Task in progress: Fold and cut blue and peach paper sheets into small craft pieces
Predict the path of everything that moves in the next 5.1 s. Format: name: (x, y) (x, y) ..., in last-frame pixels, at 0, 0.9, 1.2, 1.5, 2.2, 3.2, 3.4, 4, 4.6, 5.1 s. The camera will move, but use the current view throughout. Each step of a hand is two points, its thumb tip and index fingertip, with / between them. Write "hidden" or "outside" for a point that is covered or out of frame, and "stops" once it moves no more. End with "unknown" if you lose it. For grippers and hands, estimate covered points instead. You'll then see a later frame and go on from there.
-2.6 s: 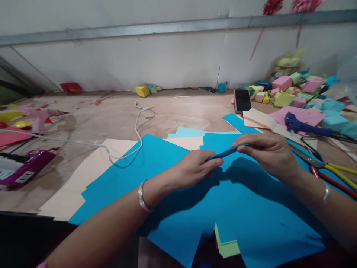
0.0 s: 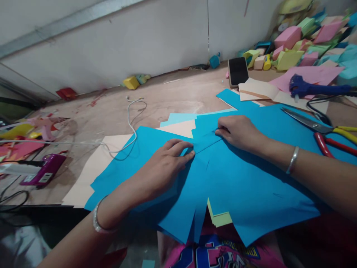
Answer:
small folded blue paper: (205, 142) (207, 132) (203, 139) (204, 139) (204, 140) (212, 139) (212, 138) (214, 141) (208, 139) (224, 145)
left hand: (186, 162)/(198, 157) (201, 142)/(208, 121) (192, 130)/(198, 120) (202, 132)/(202, 125) (200, 127)/(201, 126) (202, 130)/(204, 127) (201, 130)/(205, 126) (193, 144)/(209, 137) (174, 143)/(177, 150) (200, 141)/(205, 145)
right hand: (217, 131)/(222, 133) (212, 124)/(212, 125) (214, 135)/(209, 114) (214, 134)/(214, 124) (211, 137)/(208, 118) (225, 115)/(227, 108) (226, 115)/(223, 102) (223, 124)/(217, 123) (228, 126)/(222, 127) (223, 129)/(220, 130)

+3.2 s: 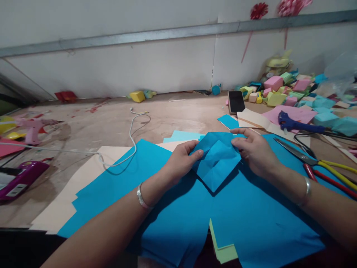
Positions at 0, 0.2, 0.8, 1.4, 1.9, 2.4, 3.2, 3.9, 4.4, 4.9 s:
small folded blue paper: (217, 160) (217, 160) (218, 162) (212, 160) (229, 167) (214, 158) (214, 159) (212, 165) (213, 166) (213, 169)
left hand: (210, 152)/(210, 149) (210, 151)/(211, 147) (198, 164)/(213, 158) (180, 161)/(182, 169) (208, 162)/(211, 166) (198, 152)/(194, 153) (202, 154)/(206, 151) (206, 155)/(201, 147) (199, 155)/(199, 155) (200, 157)/(208, 156)
right hand: (230, 140)/(230, 133) (231, 140)/(227, 127) (227, 147)/(220, 145) (230, 149)/(224, 148) (226, 151)/(223, 152) (230, 148)/(226, 151) (227, 143)/(221, 139) (223, 148)/(217, 143) (230, 153)/(228, 155) (231, 153)/(231, 160)

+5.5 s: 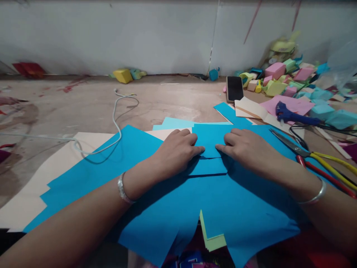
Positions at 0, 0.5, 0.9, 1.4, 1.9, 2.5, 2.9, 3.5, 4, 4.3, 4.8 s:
small folded blue paper: (208, 159) (211, 160) (201, 161) (199, 162) (198, 162) (199, 161) (197, 139) (210, 145) (207, 152) stops
left hand: (195, 152)/(203, 150) (196, 152)/(202, 150) (185, 148)/(190, 151) (179, 149)/(174, 155) (159, 149)/(160, 160) (190, 149)/(183, 147) (192, 139)/(191, 138) (195, 129)/(193, 121) (192, 149)/(195, 146) (197, 152)/(202, 147) (191, 158)/(192, 158)
right hand: (225, 148)/(222, 149) (244, 147)/(241, 155) (214, 155)/(211, 157) (214, 156)/(211, 156) (215, 156)/(212, 157) (215, 154)/(211, 153) (223, 139)/(220, 133) (219, 142)/(219, 145) (216, 150)/(214, 145) (218, 145)/(216, 150) (227, 152)/(223, 159)

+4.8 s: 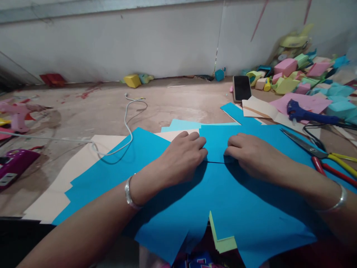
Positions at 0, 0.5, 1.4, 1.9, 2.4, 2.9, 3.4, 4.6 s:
small folded blue paper: (216, 155) (222, 157) (210, 156) (210, 157) (214, 145) (215, 150) (216, 154) (212, 155)
left hand: (199, 158)/(200, 159) (216, 176)/(216, 154) (210, 183)/(180, 175) (200, 163)/(176, 164) (200, 154)/(191, 150) (196, 152)/(202, 150) (196, 145)/(203, 154) (217, 151)/(214, 141)
right hand: (236, 152)/(231, 160) (245, 162)/(245, 171) (240, 165)/(229, 162) (222, 161)/(222, 157) (229, 147)/(225, 148) (232, 146)/(222, 148) (229, 156)/(223, 158) (224, 153)/(214, 152)

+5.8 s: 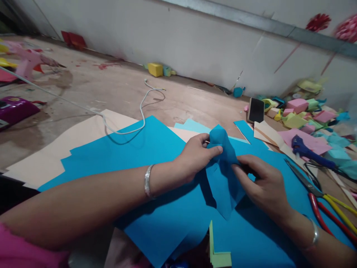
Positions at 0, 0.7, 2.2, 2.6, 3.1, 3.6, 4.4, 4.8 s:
small folded blue paper: (224, 170) (229, 178) (234, 177) (235, 179) (236, 169) (234, 172) (237, 172) (241, 172)
left hand: (226, 148)/(224, 145) (220, 164)/(236, 159) (225, 166)/(233, 157) (226, 159)/(230, 152) (231, 158)/(228, 151) (233, 168)/(237, 159) (240, 179)/(229, 160) (229, 160)/(238, 160)
right hand: (234, 167)/(233, 165) (234, 165)/(235, 166) (231, 168)/(227, 168) (235, 164)/(232, 165) (239, 157)/(236, 154) (236, 159)/(232, 162) (236, 164)/(231, 166) (241, 160)/(243, 170)

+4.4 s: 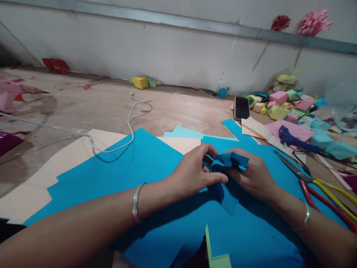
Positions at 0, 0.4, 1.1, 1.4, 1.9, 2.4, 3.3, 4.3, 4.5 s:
small folded blue paper: (227, 173) (230, 172) (230, 183) (233, 189) (232, 191) (226, 181) (225, 171) (221, 178) (218, 177)
left hand: (230, 180)/(218, 162) (216, 162)/(226, 161) (221, 171)/(220, 169) (217, 171)/(221, 170) (226, 174)/(221, 174) (207, 165)/(211, 167) (207, 162)/(208, 165) (206, 161)/(208, 163) (208, 161)/(208, 157)
right hand: (225, 164)/(221, 167) (230, 160)/(233, 169) (227, 171)/(227, 174) (229, 169)/(229, 175) (225, 174)/(223, 174) (230, 157)/(225, 161) (231, 165)/(236, 171) (226, 166)/(242, 173) (225, 168)/(235, 175)

